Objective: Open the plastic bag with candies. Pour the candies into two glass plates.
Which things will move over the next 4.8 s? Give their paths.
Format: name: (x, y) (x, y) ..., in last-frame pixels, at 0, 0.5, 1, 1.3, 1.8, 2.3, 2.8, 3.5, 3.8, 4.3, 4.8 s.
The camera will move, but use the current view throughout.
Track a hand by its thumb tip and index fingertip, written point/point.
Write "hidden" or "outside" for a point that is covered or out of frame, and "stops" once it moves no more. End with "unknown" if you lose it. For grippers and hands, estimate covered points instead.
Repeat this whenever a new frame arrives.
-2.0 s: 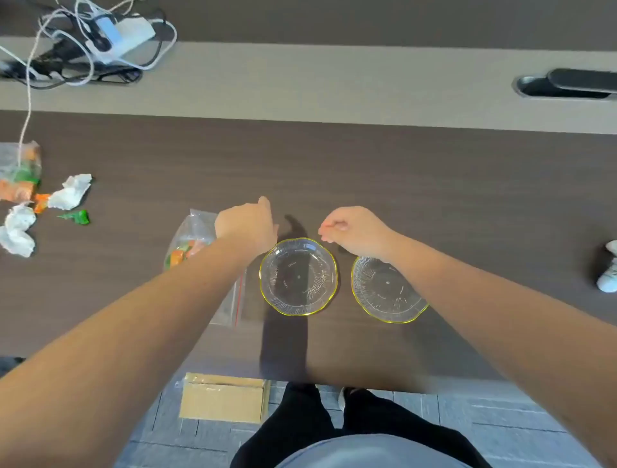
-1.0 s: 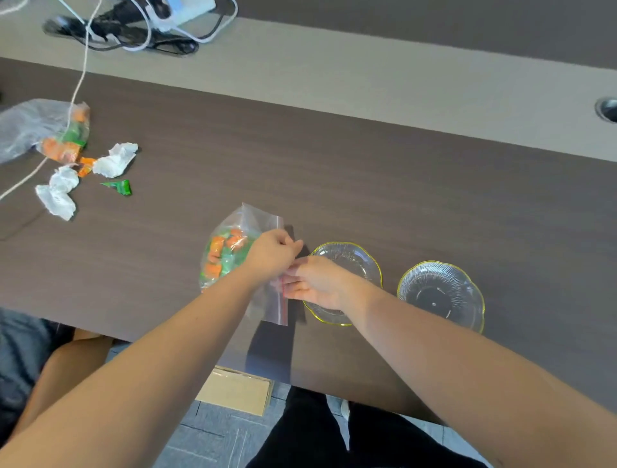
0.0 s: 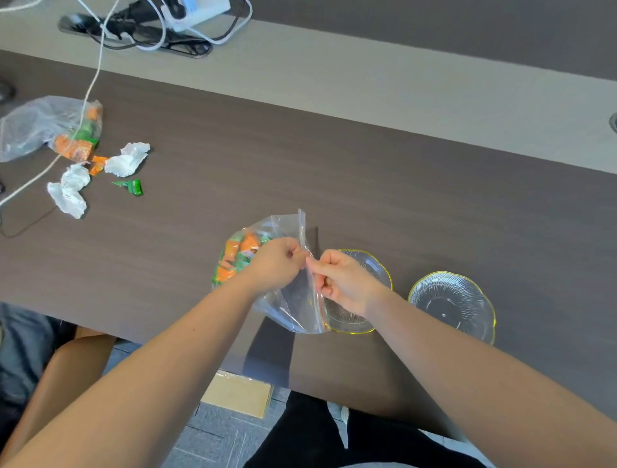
clear plastic zip bag: (275, 275) (274, 262) (277, 253) (283, 246) (301, 235) (415, 167) (457, 229) (433, 268) (409, 278) (389, 281) (388, 278)
left hand: (305, 252)/(300, 265) (285, 257)/(289, 261) (258, 205)/(256, 199) (267, 196)/(272, 203) (294, 174)/(297, 186) (385, 129)/(394, 140) (437, 193)/(448, 205) (357, 252)/(369, 254) (328, 271)/(339, 275) (308, 268)/(335, 261) (339, 268)/(351, 264)
right hand: (308, 261)/(328, 269) (320, 258)/(327, 262) (353, 234)/(359, 246) (358, 241)/(351, 237) (368, 228)/(350, 236) (405, 225)/(363, 232) (437, 244)/(400, 241) (469, 259)/(470, 274) (450, 264)/(443, 248) (408, 254)/(416, 233) (413, 244)/(404, 226)

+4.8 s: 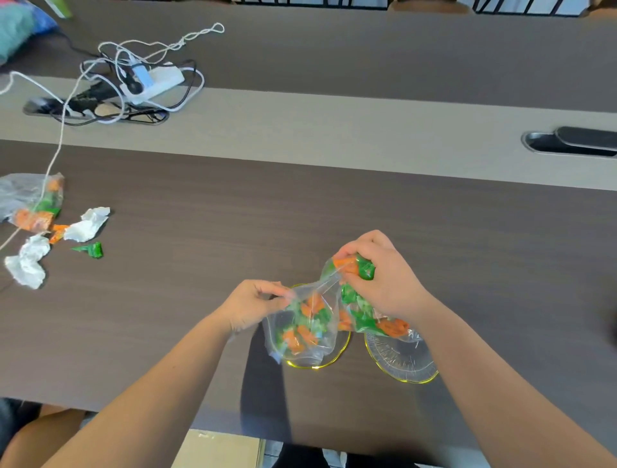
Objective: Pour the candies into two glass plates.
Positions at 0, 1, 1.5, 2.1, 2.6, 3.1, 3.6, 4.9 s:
clear plastic zip bag: (330, 309) (344, 294) (364, 287) (444, 296) (503, 307) (477, 313) (463, 314) (483, 316)
left hand: (289, 304)/(297, 299) (293, 298)/(292, 291) (312, 287)/(311, 277) (391, 270)/(397, 264) (420, 297)/(427, 288) (438, 277)/(436, 254) (462, 273)/(468, 269) (439, 249)/(444, 249)
right hand: (346, 273)/(334, 258) (367, 259)/(355, 240) (389, 252)/(391, 233) (455, 273)/(464, 255) (507, 284)/(517, 261) (455, 298)/(444, 255) (464, 305)/(455, 244) (520, 291)/(503, 290)

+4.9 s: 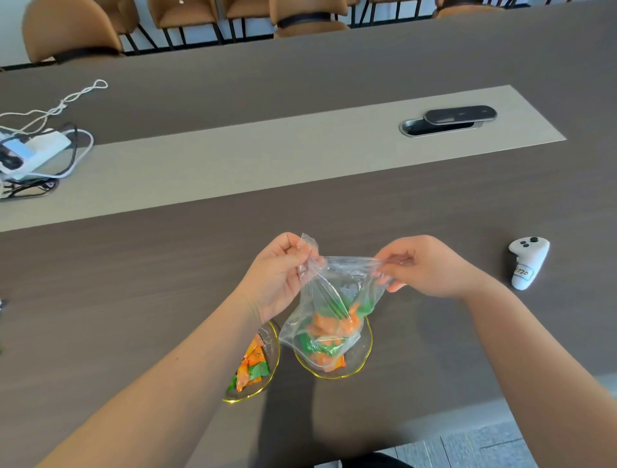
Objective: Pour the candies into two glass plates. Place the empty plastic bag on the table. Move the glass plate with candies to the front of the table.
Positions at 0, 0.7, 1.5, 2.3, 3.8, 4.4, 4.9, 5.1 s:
clear plastic zip bag: (333, 304) (329, 285) (291, 249) (171, 313) (98, 351) stops
gold-rimmed glass plate: (244, 359) (244, 359) (244, 359) (244, 359) (244, 359) (235, 342) (212, 280) (207, 245)
gold-rimmed glass plate: (333, 338) (333, 338) (333, 338) (333, 338) (333, 338) (324, 336) (297, 267) (295, 233)
left hand: (311, 251)/(307, 251) (292, 247)/(287, 245) (264, 258)/(261, 243) (112, 303)/(112, 312) (177, 323)/(168, 336) (193, 344)/(201, 343) (178, 301)/(184, 295) (178, 266)/(181, 260)
right hand: (387, 267)/(374, 270) (367, 254)/(361, 255) (326, 210)/(319, 196) (194, 244)/(193, 231) (278, 266)/(276, 266) (357, 301)/(339, 307) (338, 261)/(322, 263) (331, 237)/(318, 237)

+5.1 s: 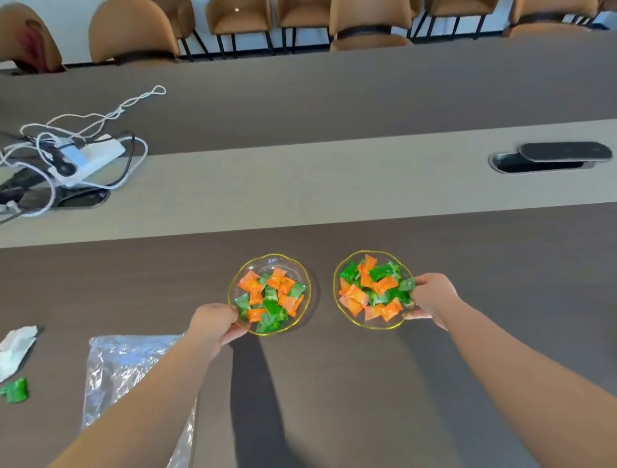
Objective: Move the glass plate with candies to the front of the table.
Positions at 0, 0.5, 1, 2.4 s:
gold-rimmed glass plate: (270, 294) (268, 216) (268, 199) (263, 189)
gold-rimmed glass plate: (374, 290) (368, 210) (350, 192) (339, 186)
left hand: (234, 317)/(240, 311) (246, 241)/(247, 231) (252, 218)/(250, 213) (261, 219)/(264, 218)
right hand: (419, 299)/(399, 294) (394, 226)/(392, 221) (371, 203)/(366, 209) (352, 216)/(351, 215)

